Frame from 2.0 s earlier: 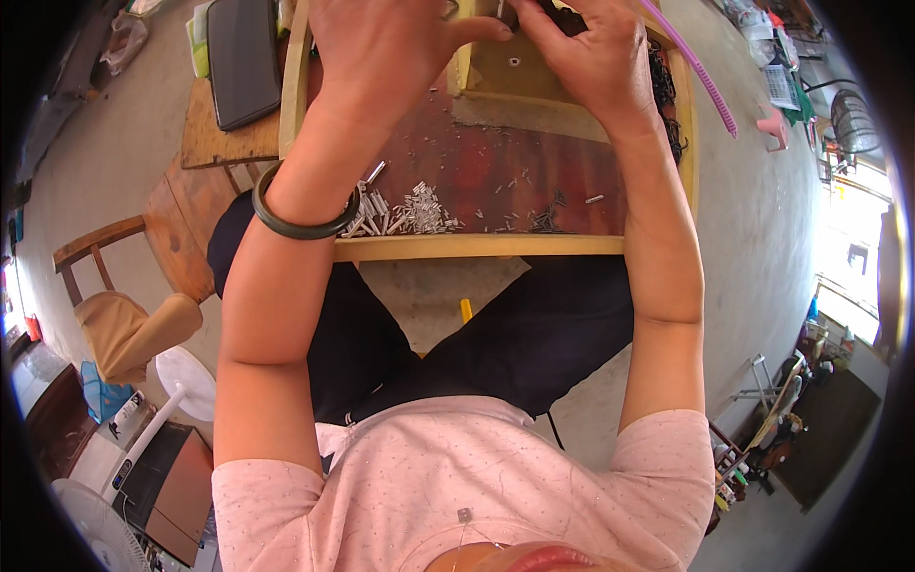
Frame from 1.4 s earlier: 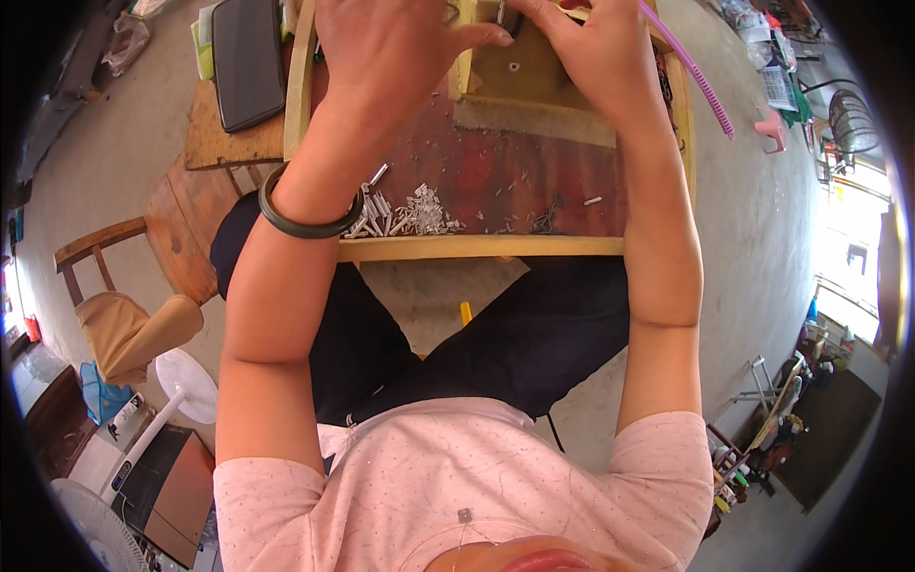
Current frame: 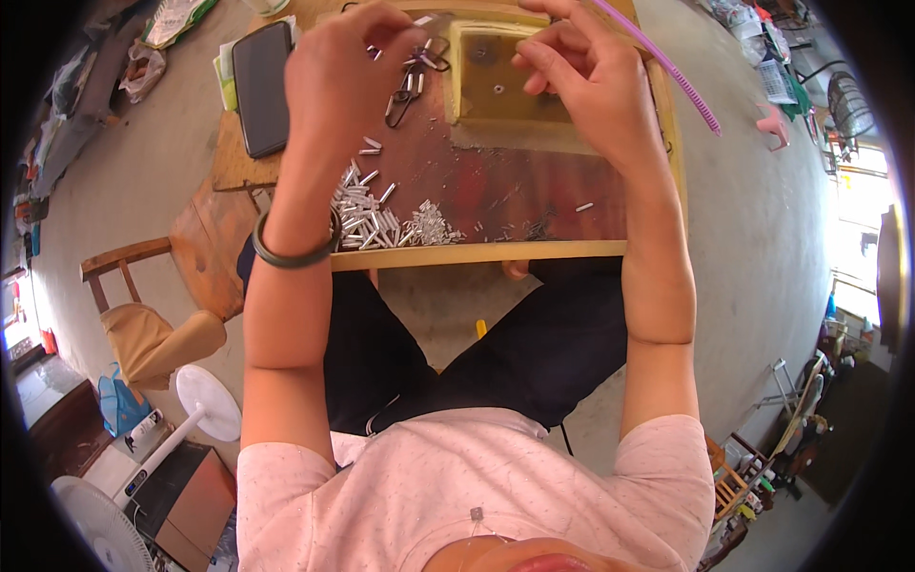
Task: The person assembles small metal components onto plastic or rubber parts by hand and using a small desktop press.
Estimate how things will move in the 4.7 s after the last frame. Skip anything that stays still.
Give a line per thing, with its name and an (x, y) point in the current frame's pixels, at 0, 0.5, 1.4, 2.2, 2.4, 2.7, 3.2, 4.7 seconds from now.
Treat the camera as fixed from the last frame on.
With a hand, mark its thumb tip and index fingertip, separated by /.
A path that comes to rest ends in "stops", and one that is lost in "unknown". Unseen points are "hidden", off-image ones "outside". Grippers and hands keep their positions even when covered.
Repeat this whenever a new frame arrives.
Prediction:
small silver gate tube: hidden hidden (528, 128) (523, 120) (522, 120) (527, 131) (540, 135) (489, 101)
left hand: (421, 37)/(400, 23) (401, 20)/(381, 15) (510, 131)/(517, 114) (515, 127)/(517, 111) (514, 127)/(515, 110) (518, 138)/(516, 125) (535, 140)/(533, 128) (478, 106)/(481, 109)
right hand: (523, 48)/(513, 38) (396, 190)/(392, 188) (543, 128)/(540, 103) (557, 197)/(562, 197) (555, 191)/(558, 186) (562, 175)/(557, 159) (562, 135)/(557, 124) (503, 215)/(501, 202)

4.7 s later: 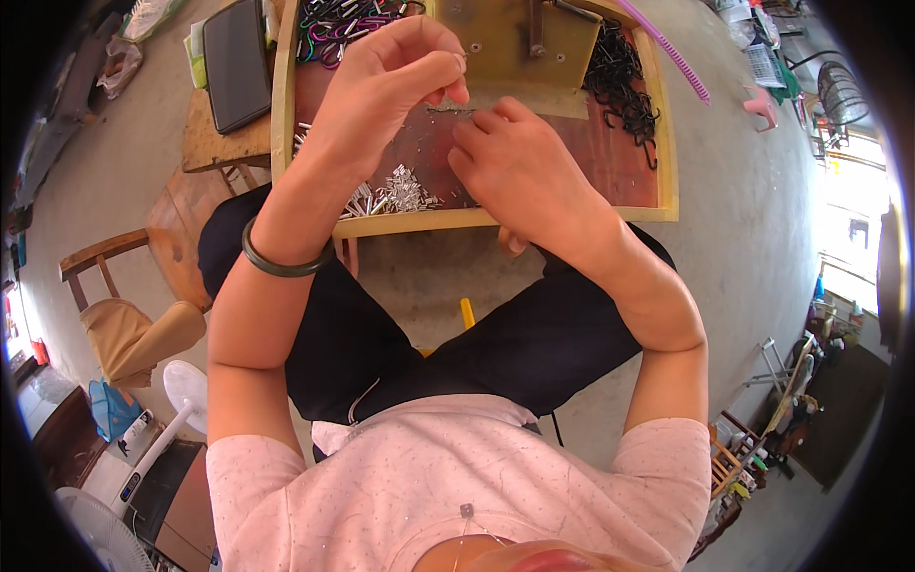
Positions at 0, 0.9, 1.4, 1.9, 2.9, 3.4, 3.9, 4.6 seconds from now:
small silver gate tube: (463, 56) (488, 64) (472, 45) (452, 58) (464, 66) (477, 66) (462, 49) outside
left hand: (451, 61)/(455, 64) (470, 68)/(478, 71) (459, 56)/(457, 46) (454, 63)/(454, 47) (461, 71)/(466, 55) (462, 73)/(466, 55) (454, 64)/(452, 55) (384, 4)/outside
right hand: (482, 181)/(480, 167) (500, 67)/(487, 57) (498, 62)/(498, 41) (493, 57)/(488, 52) (488, 62)/(485, 64) (486, 64)/(473, 71) (485, 48)/(474, 31) outside

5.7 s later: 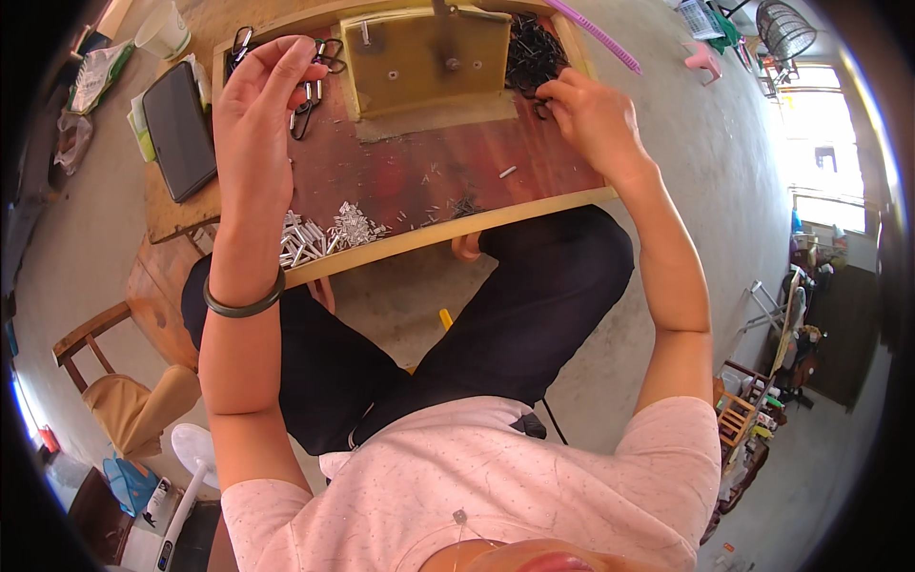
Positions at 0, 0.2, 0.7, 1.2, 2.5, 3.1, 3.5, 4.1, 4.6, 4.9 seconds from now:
black carabiner hook body: hidden hidden hidden (434, 74) (380, 28) hidden hidden hidden hidden hidden
left hand: (300, 41)/(308, 36) (305, 43)/(311, 41) (346, 54)/(353, 54) (397, 79)/(397, 83) (368, 39)/(344, 53) (373, 53)/(334, 88) (345, 48)/(307, 11) (345, 53)/(302, 21) (346, 54)/(296, 20) (343, 51)/(297, 16)
right hand: (548, 102)/(546, 96) (565, 109)/(562, 98) (555, 85)/(552, 80) (435, 54)/(425, 46) (386, 49)/outside (382, 10)/outside (382, 18)/outside (380, 19)/outside (425, 167)/(422, 159) (431, 204)/(425, 199)

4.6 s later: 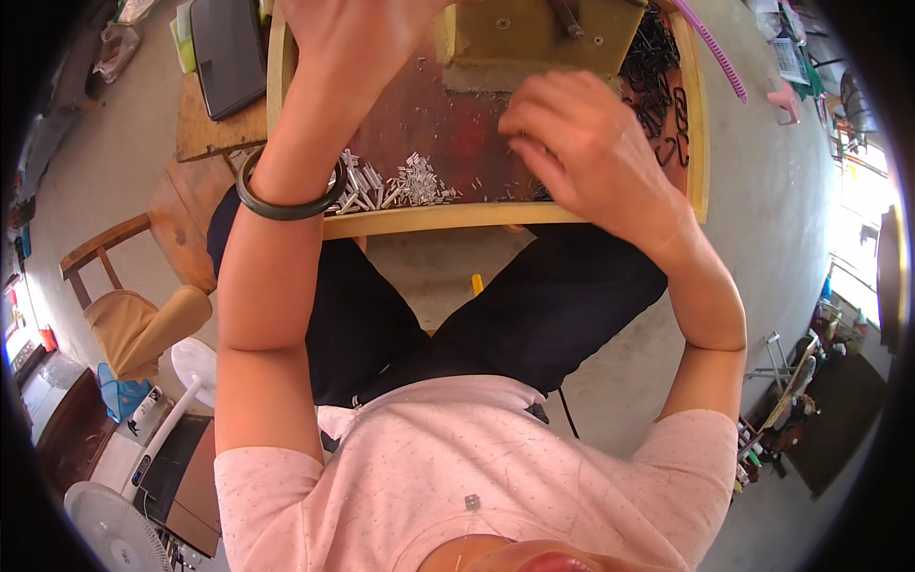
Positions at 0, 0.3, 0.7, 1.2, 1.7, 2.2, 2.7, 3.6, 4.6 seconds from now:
right hand: (521, 138)/(520, 129) (515, 179)/(510, 172) (490, 194)/(493, 185) (491, 190)/(490, 179) (483, 165)/(488, 158) (479, 174)/(489, 165) outside outside outside

